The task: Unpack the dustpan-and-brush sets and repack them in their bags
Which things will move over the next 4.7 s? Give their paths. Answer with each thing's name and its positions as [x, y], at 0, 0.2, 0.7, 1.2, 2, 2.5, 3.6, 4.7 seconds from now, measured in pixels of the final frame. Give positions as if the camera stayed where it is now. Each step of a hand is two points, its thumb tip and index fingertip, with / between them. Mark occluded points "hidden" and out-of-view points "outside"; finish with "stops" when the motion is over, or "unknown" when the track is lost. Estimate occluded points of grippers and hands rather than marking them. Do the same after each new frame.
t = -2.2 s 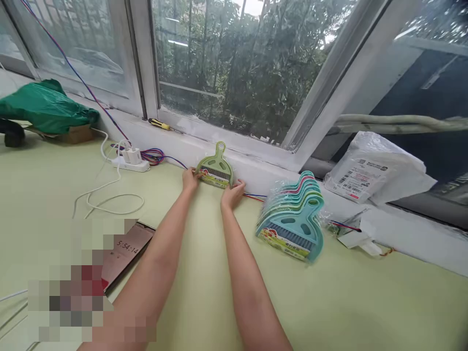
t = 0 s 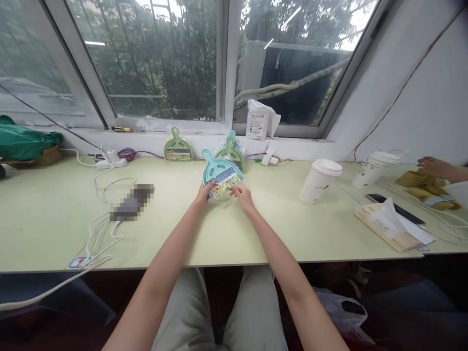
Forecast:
blue dustpan: [222, 176] [228, 176] [225, 186] [244, 175] [227, 190] [218, 191] [212, 195] [240, 198]
blue hand brush: [222, 175] [228, 175] [226, 186] [244, 175] [227, 188] hidden [260, 200] [240, 200]
printed paper label: [225, 185] [231, 185] [234, 187] [248, 179] [293, 186] stops
clear plastic bag: [222, 178] [229, 178] [224, 188] [147, 187] stops
left hand: [217, 179]/[215, 177] [218, 178]/[222, 179] [203, 175]/[205, 179] [187, 173]/[190, 174] [217, 180]/[220, 183] [208, 182]/[208, 188] [198, 185]/[197, 186] [224, 198]/[228, 197]
right hand: [232, 185]/[229, 192] [235, 185]/[238, 185] [238, 187]/[243, 184] [250, 183]/[256, 183] [242, 182]/[240, 185] unknown

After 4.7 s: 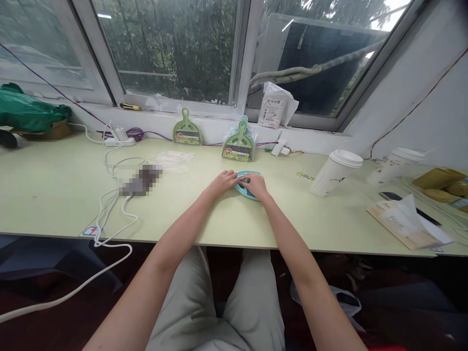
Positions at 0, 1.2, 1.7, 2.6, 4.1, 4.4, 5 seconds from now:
blue dustpan: [249, 185] [220, 159] [221, 162] [223, 162] [233, 165] [236, 166] [238, 167]
blue hand brush: [249, 187] [219, 159] [220, 162] [223, 162] [233, 165] [236, 166] [238, 167]
printed paper label: [306, 176] [307, 176] [262, 172] [249, 175] [239, 170] stops
left hand: [233, 183]/[238, 183] [215, 161]/[216, 160] [213, 163]/[215, 161] [217, 162]/[216, 160] [232, 174]/[229, 163] [234, 176]/[232, 164] [203, 168]/[197, 158]
right hand: [240, 182]/[239, 181] [288, 168]/[297, 165] [265, 180]/[264, 175] [250, 178]/[251, 176] [244, 170]/[246, 167] [247, 169]/[247, 168] [245, 173]/[248, 169]

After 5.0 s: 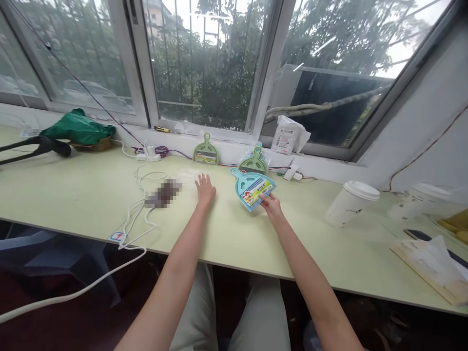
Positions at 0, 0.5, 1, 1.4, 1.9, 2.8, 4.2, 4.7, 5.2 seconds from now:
blue dustpan: [253, 188] [255, 189] [259, 193] [247, 198] [244, 196] [257, 181] [260, 178] [236, 190] [254, 178]
blue hand brush: [253, 188] [255, 189] [259, 193] [247, 198] [244, 196] [257, 181] [260, 177] [236, 188] [254, 177]
printed paper label: [257, 192] [261, 193] [265, 194] [253, 199] [247, 200] [261, 188] [263, 185] [245, 196] [257, 187]
clear plastic bag: [193, 179] [215, 197] [213, 197] [211, 193] [230, 188] [252, 182] [259, 181] [236, 192] [253, 181]
left hand: [220, 186]/[215, 177] [225, 197]/[226, 192] [229, 197]/[224, 190] [219, 186]/[221, 186] [242, 188]/[242, 186] [250, 188]/[254, 186] [250, 181]/[256, 181] [232, 172]/[247, 175] [236, 171]/[253, 177]
right hand: [259, 195]/[262, 191] [262, 195]/[265, 192] [267, 197]/[268, 192] [258, 201]/[258, 196] [247, 199]/[250, 195] [263, 191]/[266, 187] [265, 190]/[269, 185] [250, 198]/[250, 193] [258, 192]/[260, 189]

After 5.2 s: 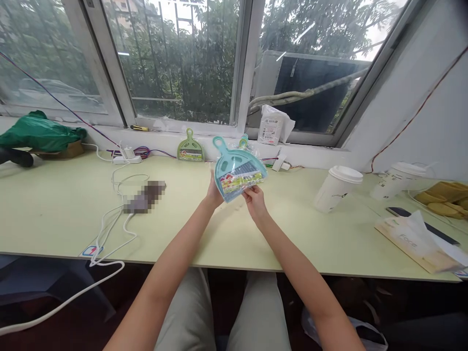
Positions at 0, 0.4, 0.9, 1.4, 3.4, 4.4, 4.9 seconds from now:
blue dustpan: [238, 173] [244, 173] [246, 174] [225, 175] [188, 152] stops
blue hand brush: [238, 172] [244, 172] [246, 173] [225, 174] [188, 152] stops
printed paper label: [241, 182] [247, 181] [249, 184] [228, 180] [189, 159] stops
clear plastic bag: [238, 175] [245, 177] [246, 178] [226, 178] [189, 153] stops
green dustpan: [244, 145] [244, 145] [244, 145] [244, 145] [244, 145] [244, 145] [216, 156]
green hand brush: [239, 160] [239, 160] [239, 160] [239, 160] [239, 160] [239, 160] [236, 170]
clear plastic bag: [239, 161] [239, 161] [239, 161] [239, 161] [239, 161] [239, 161] [237, 172]
left hand: [218, 167]/[237, 172] [238, 179]/[238, 177] [241, 185]/[240, 179] [219, 184]/[221, 179] [181, 157]/[175, 153] [191, 169]/[196, 168] [215, 176]/[212, 172]
right hand: [243, 187]/[245, 184] [250, 183]/[253, 180] [252, 183]/[255, 179] [254, 196]/[247, 184] unknown

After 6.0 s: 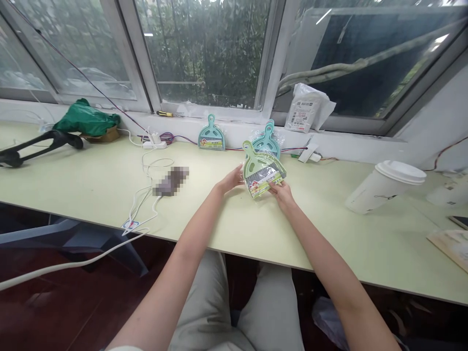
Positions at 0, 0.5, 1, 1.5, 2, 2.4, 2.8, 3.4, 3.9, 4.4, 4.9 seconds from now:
green dustpan: [262, 172] [264, 173] [263, 171] [272, 167] [272, 165] [271, 170] [266, 170] [263, 178] [259, 181] [263, 189] [247, 184]
green hand brush: [262, 172] [264, 173] [263, 170] [272, 167] [272, 165] [271, 170] [266, 170] [262, 178] [259, 181] [263, 187] hidden
printed paper label: [265, 183] [270, 181] [268, 179] [277, 178] [277, 178] [277, 179] [275, 178] [275, 178] [327, 196] stops
clear plastic bag: [263, 175] [265, 176] [261, 172] [271, 170] [271, 172] [261, 165] [190, 160] [169, 179] stops
left hand: [249, 171]/[252, 174] [241, 162]/[245, 168] [234, 157]/[239, 162] [254, 170]/[255, 179] [256, 186]/[253, 191] [250, 175]/[247, 182] [203, 155]/[211, 158] [251, 166]/[256, 170] [251, 168]/[253, 174] [261, 171]/[266, 176] [242, 173]/[242, 175]
right hand: [267, 181]/[272, 178] [272, 179]/[276, 176] [270, 178]/[276, 176] [276, 175]/[283, 175] [277, 174]/[283, 173] [277, 175]/[283, 174] [276, 177]/[279, 175] [279, 175]/[276, 179] [316, 178]/[304, 179] [269, 178]/[268, 182] unknown

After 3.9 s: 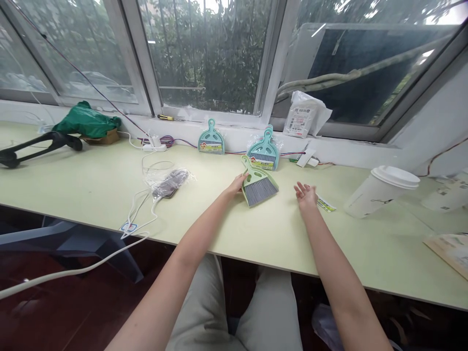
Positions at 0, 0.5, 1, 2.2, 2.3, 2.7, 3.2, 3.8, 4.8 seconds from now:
green dustpan: [258, 184] [262, 192] [246, 187] [268, 194] [276, 198] [274, 196] [274, 189] [248, 174] [257, 177]
green hand brush: [258, 184] [262, 190] hidden [270, 199] [276, 200] [274, 198] [274, 190] [249, 175] [256, 179]
printed paper label: [325, 204] [325, 204] [325, 204] [325, 204] [325, 204] [325, 204] [325, 204] [288, 187] hidden
left hand: [250, 171]/[252, 178] [260, 175]/[265, 179] [241, 176]/[242, 179] [255, 190]/[249, 196] [263, 196]/[258, 197] [256, 192]/[259, 192] [264, 181]/[261, 170] [242, 172]/[238, 172] [252, 172]/[252, 172]
right hand: [314, 182]/[302, 183] [268, 182]/[267, 185] unknown

